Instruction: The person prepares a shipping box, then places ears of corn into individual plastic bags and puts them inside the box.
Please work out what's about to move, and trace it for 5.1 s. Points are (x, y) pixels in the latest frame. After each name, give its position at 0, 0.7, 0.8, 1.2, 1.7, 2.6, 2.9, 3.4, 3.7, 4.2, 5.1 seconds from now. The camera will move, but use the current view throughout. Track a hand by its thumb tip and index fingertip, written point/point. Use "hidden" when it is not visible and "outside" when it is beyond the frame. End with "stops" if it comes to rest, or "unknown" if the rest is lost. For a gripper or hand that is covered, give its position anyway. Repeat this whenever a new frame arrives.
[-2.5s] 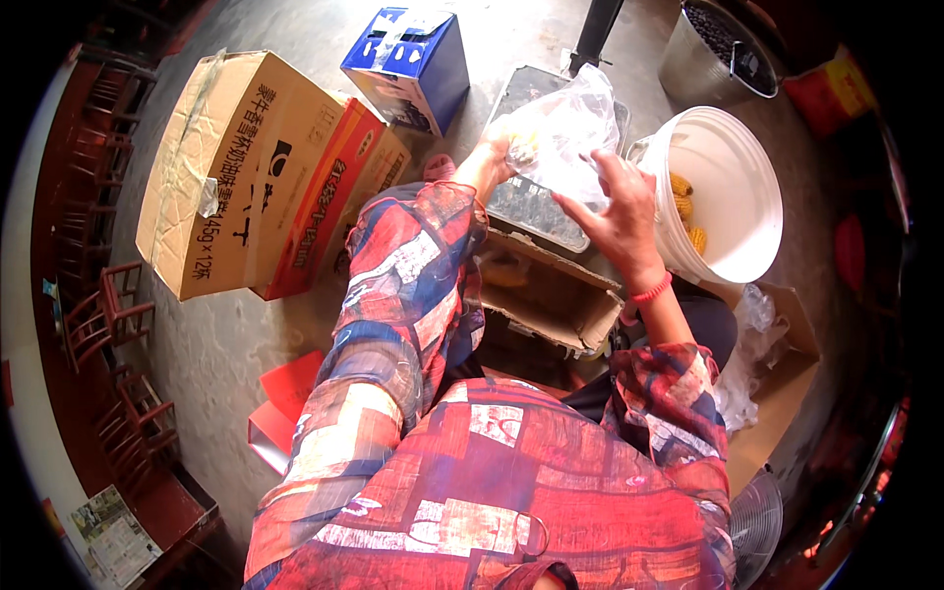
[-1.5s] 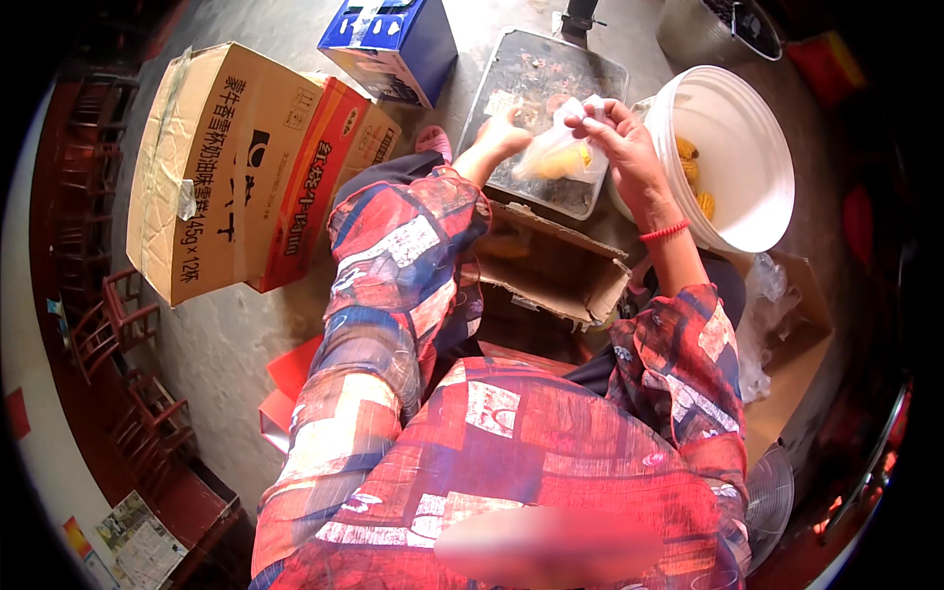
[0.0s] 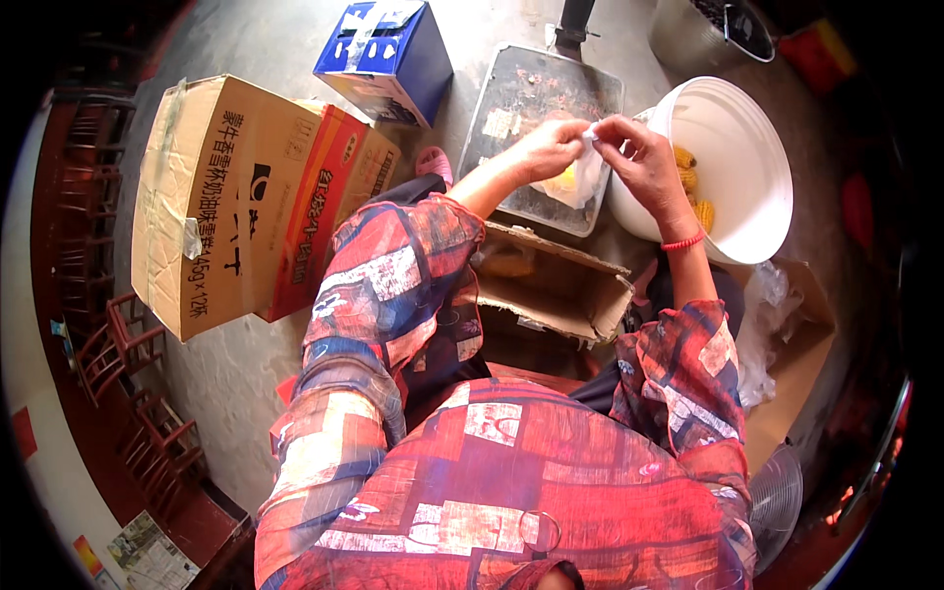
ear of corn in clear plastic bag: (571, 176) (565, 174) (566, 173) (562, 175) (572, 176) (569, 176) (571, 176) (570, 197) (564, 167) (577, 133) (555, 153)
left hand: (588, 143)/(598, 131) (589, 128)/(589, 149) (586, 125)/(589, 138) (582, 154)/(586, 143) (573, 145)/(571, 136) (588, 155)/(579, 141) (583, 152)/(570, 135) (547, 207)/(544, 194) (579, 128)/(563, 127) (587, 116)/(576, 110) (562, 206)/(563, 195)
right hand: (600, 145)/(600, 136) (604, 141)/(605, 136) (602, 142)/(603, 139) (591, 159)/(580, 120) (588, 152)/(577, 147) (598, 146)/(591, 128) (604, 158)/(604, 144) (610, 199)/(608, 191) (616, 180)/(612, 174) (618, 184)/(614, 179) (613, 195)/(608, 185)

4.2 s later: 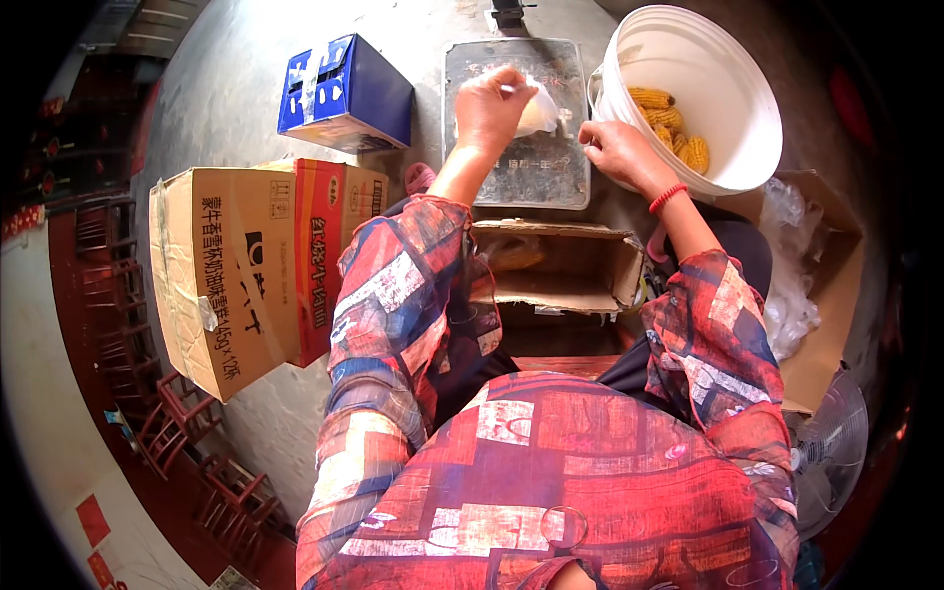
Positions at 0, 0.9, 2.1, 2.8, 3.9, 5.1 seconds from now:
ear of corn in clear plastic bag: (531, 111) (520, 137) (522, 133) (529, 128) (538, 144) (569, 280)
left hand: (534, 90)/(522, 89) (543, 187)/(542, 175) (540, 173)/(538, 154) (542, 155)/(540, 137) (522, 150)/(510, 108) (559, 279)/(569, 255)
right hand: (591, 147)/(588, 143) (590, 159)/(584, 151) (589, 152)/(583, 143) (555, 171)/(545, 136) (566, 188)/(567, 182) (608, 248)/(604, 242)

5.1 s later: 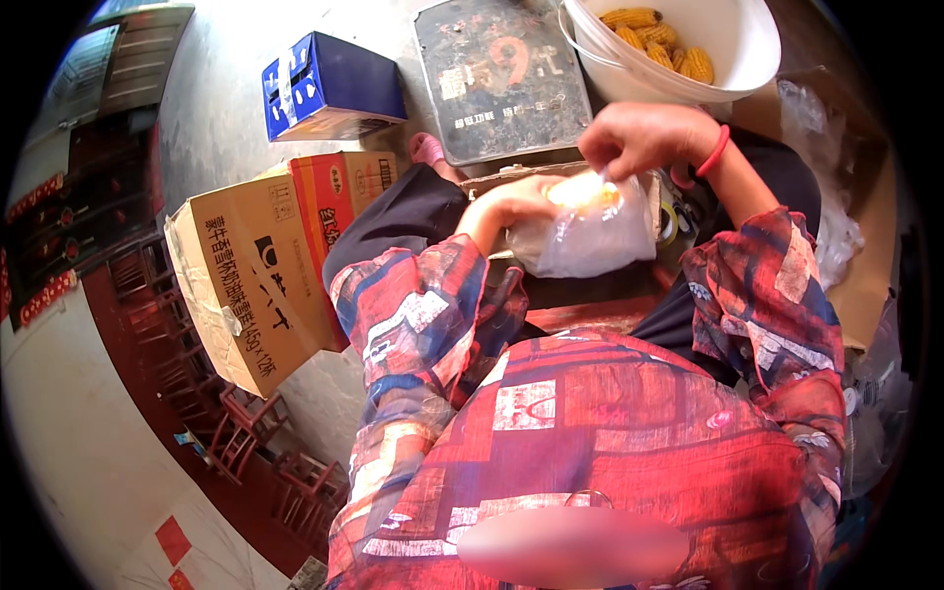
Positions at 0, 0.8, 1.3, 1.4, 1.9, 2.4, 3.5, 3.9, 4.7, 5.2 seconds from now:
ear of corn in clear plastic bag: (586, 221) (603, 226) (602, 204) (605, 206) (598, 192) (604, 179) (587, 172) (584, 182) (585, 172) (593, 178)
small open cardboard box: (558, 206) (558, 206) (558, 206) (558, 206) (558, 206) (558, 206) (558, 206) (558, 206) (562, 184) (564, 199)
left hand: (576, 222)/(586, 195) (601, 213)/(603, 209) (583, 205)/(585, 200) (577, 214)/(579, 204) (581, 196)/(575, 200) (593, 185)/(584, 190) (588, 133)/(580, 139) (602, 151)/(593, 150) (576, 208)/(563, 208) (569, 229)/(569, 221)
right hand: (616, 179)/(612, 173) (618, 191)/(615, 183) (619, 163)/(620, 159) (623, 166)/(624, 162) (623, 153)/(624, 149) (631, 168)/(628, 161) (618, 179)/(615, 173) (604, 192)/(610, 193) (613, 146)/(615, 159) (627, 161)/(636, 171)

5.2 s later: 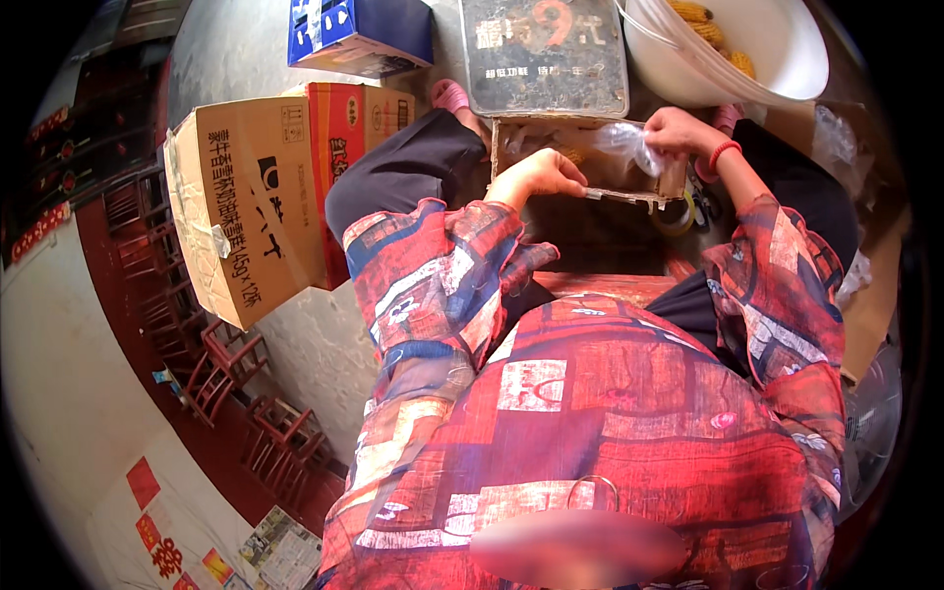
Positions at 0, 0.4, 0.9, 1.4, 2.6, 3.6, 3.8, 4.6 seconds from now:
small open cardboard box: (584, 159) (584, 169) (571, 142) (581, 154) (593, 141) (599, 137) (601, 138) (602, 144)
empty clear plastic bag: hidden hidden hidden hidden hidden (832, 258) (834, 255) (832, 233)
left hand: (581, 194)/(582, 187) (582, 243)/(575, 223) (569, 201)/(566, 184) (561, 188)/(571, 173) (589, 188)/(593, 172) (561, 152)/(560, 148) (556, 147)/(555, 143) (549, 121)/(551, 117)
right hand: (649, 139)/(657, 151) (646, 170)/(646, 169) (623, 158)/(603, 139) (626, 169)/(610, 162) (666, 161)/(660, 150) (803, 248)/(808, 233) (810, 237)/(809, 235) (841, 226)/(845, 226)

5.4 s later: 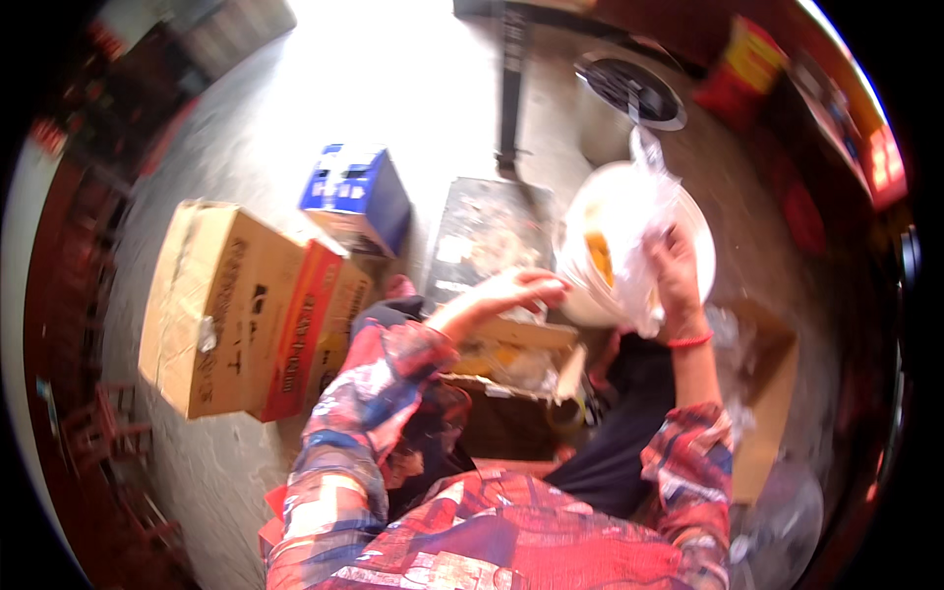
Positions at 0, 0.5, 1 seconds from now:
empty clear plastic bag: (637, 233) (535, 222) (527, 203)
left hand: (559, 291)/(567, 289) (521, 237)/(532, 240) (488, 208)/(500, 211)
right hand: (645, 241)/(647, 223) (580, 221)/(578, 204) (595, 224)/(593, 210)

